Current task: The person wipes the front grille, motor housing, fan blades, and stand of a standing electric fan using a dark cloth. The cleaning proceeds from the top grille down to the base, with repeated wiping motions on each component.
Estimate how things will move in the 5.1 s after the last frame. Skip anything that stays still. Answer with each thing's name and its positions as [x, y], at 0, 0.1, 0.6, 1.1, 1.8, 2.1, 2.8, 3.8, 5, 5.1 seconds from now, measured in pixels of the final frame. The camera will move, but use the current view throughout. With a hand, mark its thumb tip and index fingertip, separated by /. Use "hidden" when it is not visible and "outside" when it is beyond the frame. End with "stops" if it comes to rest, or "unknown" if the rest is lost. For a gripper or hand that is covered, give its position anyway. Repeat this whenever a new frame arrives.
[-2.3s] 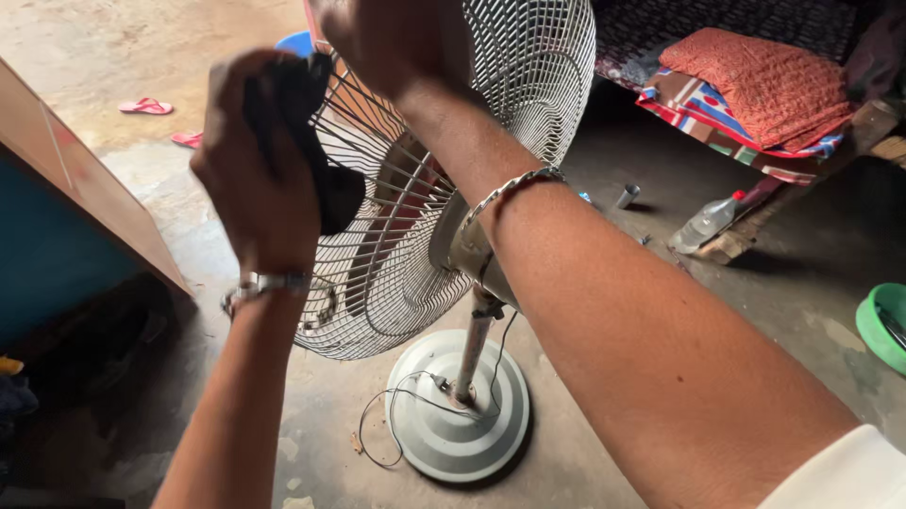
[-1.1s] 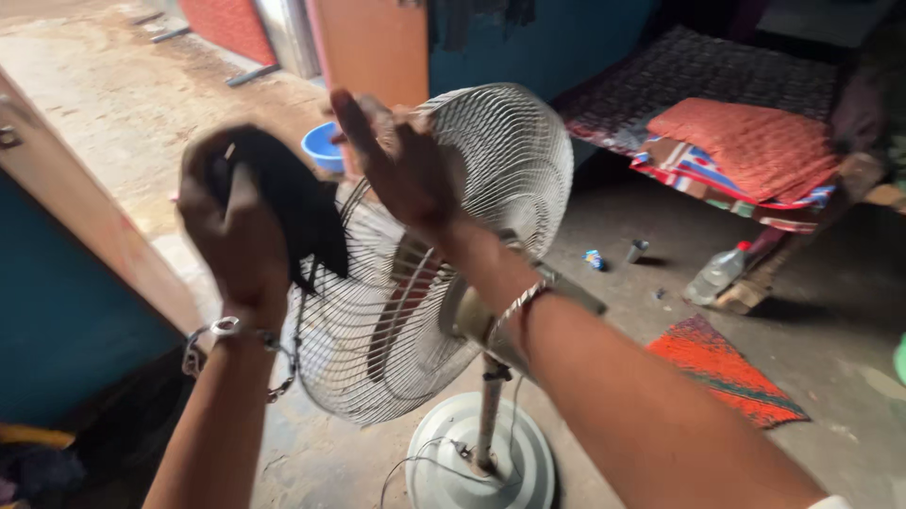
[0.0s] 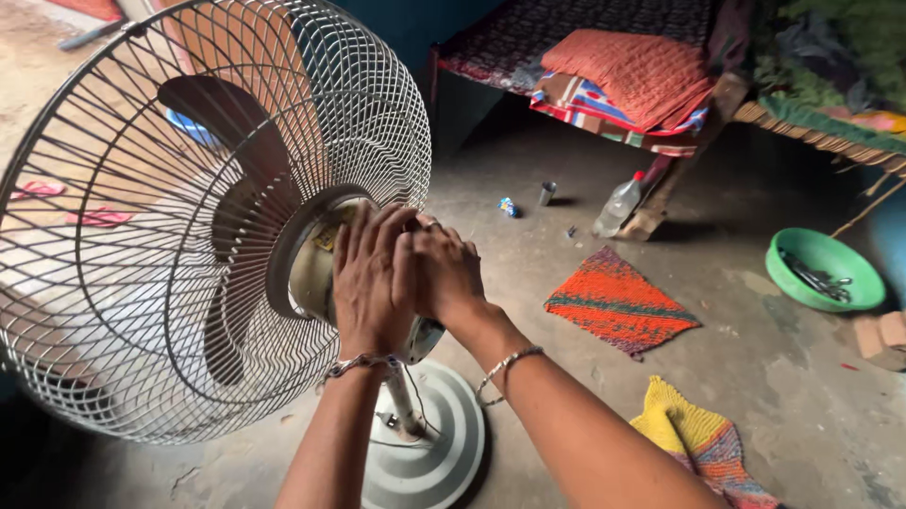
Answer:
dark cloth: hidden hidden [450, 212] [392, 197] [393, 212] [440, 302] [436, 214] [425, 212] [377, 349] [380, 363]
left hand: [407, 236]/[406, 206] [403, 239]/[400, 201] [394, 221]/[389, 193] [390, 223]/[390, 193] [391, 231]/[401, 206] [395, 229]/[412, 215] [399, 248]/[394, 222] [367, 127]/[373, 124] [369, 338]/[352, 329] [368, 348]/[366, 338]
right hand: [391, 258]/[399, 221] [400, 251]/[405, 209] [398, 284]/[403, 218] [395, 197]/[394, 201] [389, 219]/[383, 207] [434, 223]/[404, 253] [415, 240]/[408, 213] [415, 227]/[418, 204] [371, 322]/[358, 317] [378, 332]/[367, 322]

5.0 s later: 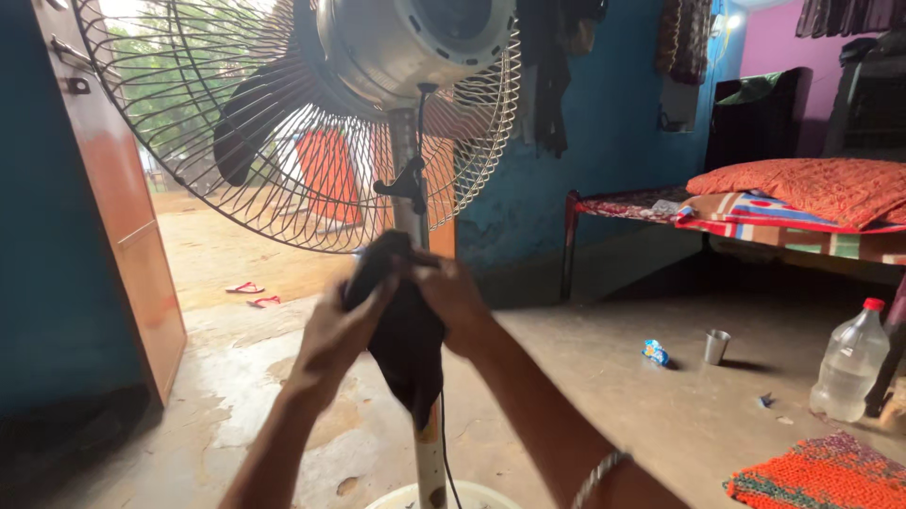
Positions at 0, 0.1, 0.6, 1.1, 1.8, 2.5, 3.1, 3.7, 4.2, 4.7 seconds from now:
dark cloth: [401, 325] [399, 360] [357, 324] [390, 264] [411, 231] [453, 234] [440, 254] [435, 272] [434, 184] [442, 244]
left hand: [387, 279]/[374, 277] [383, 307]/[394, 314] [334, 269]/[343, 280] [351, 225]/[355, 243] [375, 218]/[359, 219] [439, 244]/[439, 208] [384, 245]/[408, 242] [370, 259]/[403, 251] [410, 200]/[415, 200] [447, 250]/[407, 247]
right hand: [401, 264]/[388, 259] [410, 295]/[401, 280] [384, 313]/[395, 263] [423, 276]/[411, 241] [447, 229]/[448, 211] [438, 272]/[448, 241] [432, 266]/[456, 227] [397, 267]/[428, 253] [396, 199]/[422, 180] [397, 253]/[420, 250]

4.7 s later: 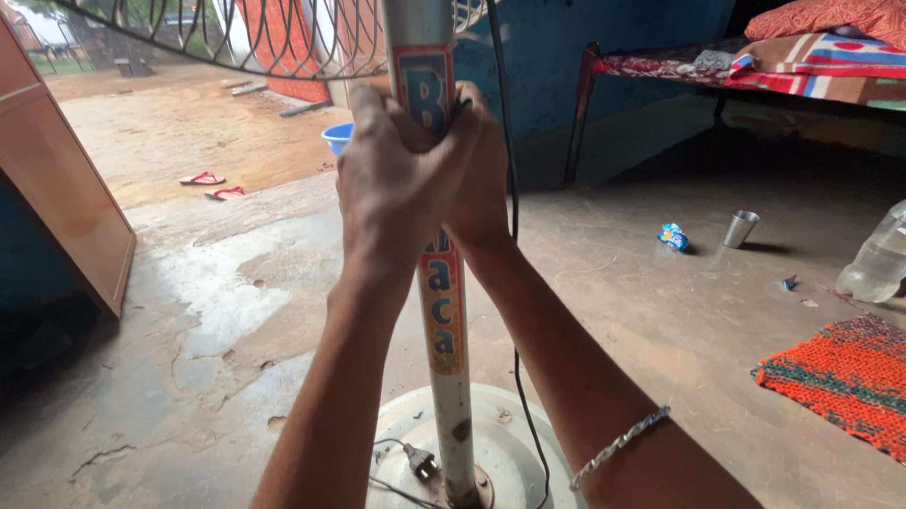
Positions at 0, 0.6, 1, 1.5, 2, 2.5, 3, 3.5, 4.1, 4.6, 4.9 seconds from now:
dark cloth: [459, 110] [455, 152] [452, 186] [449, 226] [393, 199] [392, 202] [380, 100] [373, 108] [410, 239] [388, 185] [389, 201]
left hand: [476, 111]/[404, 113] [441, 34]/[404, 45] [448, 93]/[410, 82] [415, 176]/[426, 177] [350, 192]/[376, 211] [347, 168]/[382, 141] [389, 96]/[403, 96] [407, 90]/[412, 99] [349, 215]/[394, 170] [382, 203]/[401, 176] [383, 205]/[391, 183]
right hand: [390, 126]/[424, 121] [378, 88]/[433, 58] [384, 111]/[435, 87] [399, 220]/[436, 186] [461, 153]/[408, 160] [425, 155]/[400, 143] [461, 99]/[439, 105] [449, 162]/[448, 138] [463, 204]/[451, 199] [404, 247]/[425, 174] [415, 218]/[462, 166]

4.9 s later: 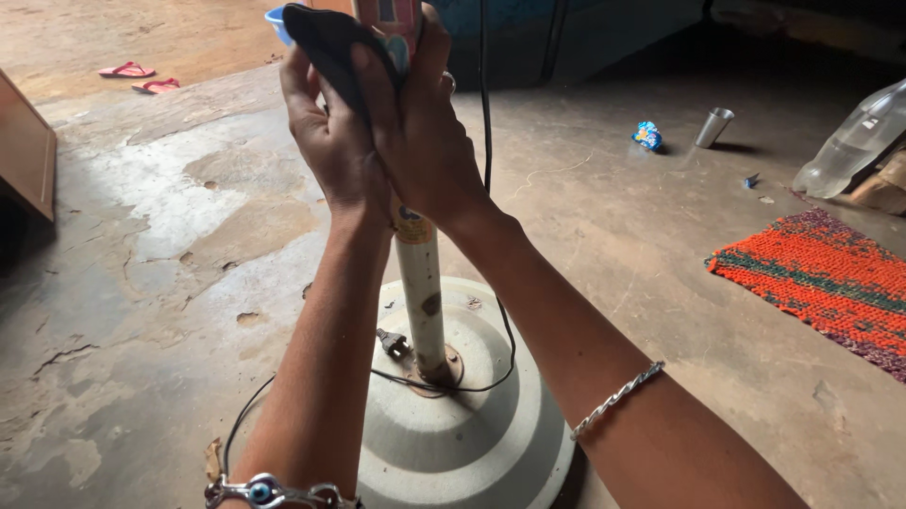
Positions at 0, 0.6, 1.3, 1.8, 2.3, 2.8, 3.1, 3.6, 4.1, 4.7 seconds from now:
dark cloth: [337, 54] [378, 215] [375, 195] [400, 91] [395, 252] [376, 183] [409, 224] [406, 231] [404, 237] [391, 98]
left hand: [330, 54]/[338, 35] [347, 149]/[394, 151] [326, 106]/[359, 115] [309, 8]/outside [344, 104]/[355, 116] [312, 104]/[372, 98] [330, 146]/[387, 156] [324, 95]/[383, 90] [344, 120]/[369, 115] [343, 132]/[360, 133]
right hand: [368, 75]/[417, 20] [392, 100]/[408, 29] [384, 105]/[415, 69] [461, 78]/[454, 48] [413, 95]/[382, 99] [411, 16]/outside [365, 181]/[413, 122] [356, 11]/[367, 22] [429, 89]/[384, 102] [366, 173]/[343, 127]

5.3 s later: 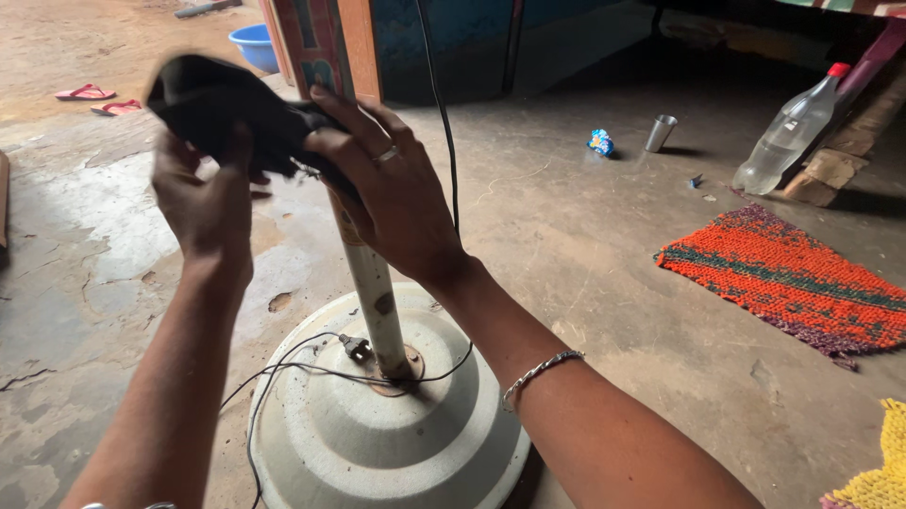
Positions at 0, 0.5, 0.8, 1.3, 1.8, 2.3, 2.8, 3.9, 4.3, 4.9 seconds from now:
dark cloth: [238, 116] [319, 117] [298, 133] [302, 131] [336, 158] [341, 214] [282, 31] [342, 127] [356, 205] [330, 215]
left hand: [254, 128]/[226, 115] [266, 121]/[260, 107] [283, 122]/[258, 112] [297, 119]/[341, 126] [302, 134]/[311, 109] [301, 165]/[352, 184] [224, 12]/[307, 22] [278, 119]/[339, 114] [332, 191]/[322, 183] [335, 205]/[340, 209]
right hand: [319, 177]/[303, 139] [382, 114]/[385, 86] [355, 59]/[340, 48] [310, 107]/[337, 85] [291, 126]/[308, 146] [369, 147]/[342, 169] outside/[305, 7] [290, 118]/[310, 104] [318, 201]/[348, 188] [308, 222]/[356, 188]

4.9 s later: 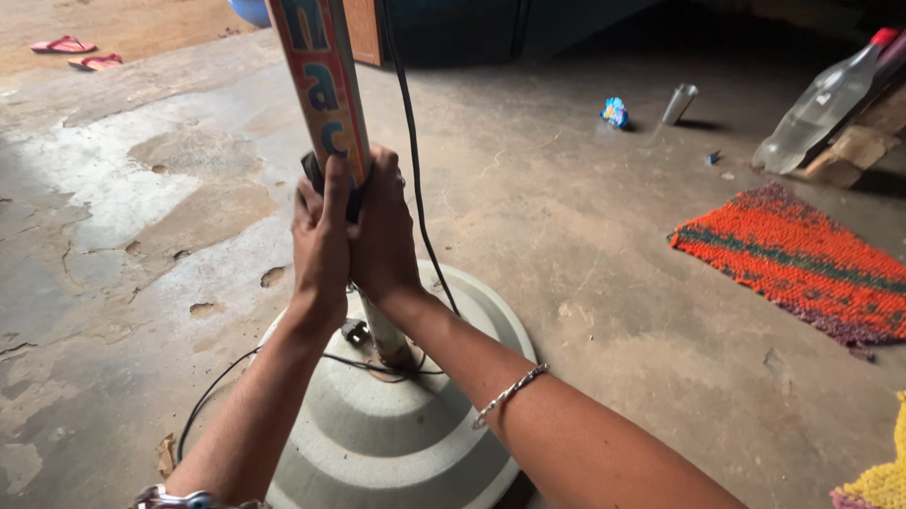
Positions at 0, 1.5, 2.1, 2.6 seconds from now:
dark cloth: [328, 184] [333, 244] [352, 278] [324, 186]
left hand: [334, 173]/[340, 177] [386, 236]/[371, 213] [388, 204]/[372, 196] [360, 131]/[357, 138]
right hand: [303, 191]/[357, 155] [328, 239]/[369, 200] [334, 244]/[358, 204] [311, 163]/[344, 139]

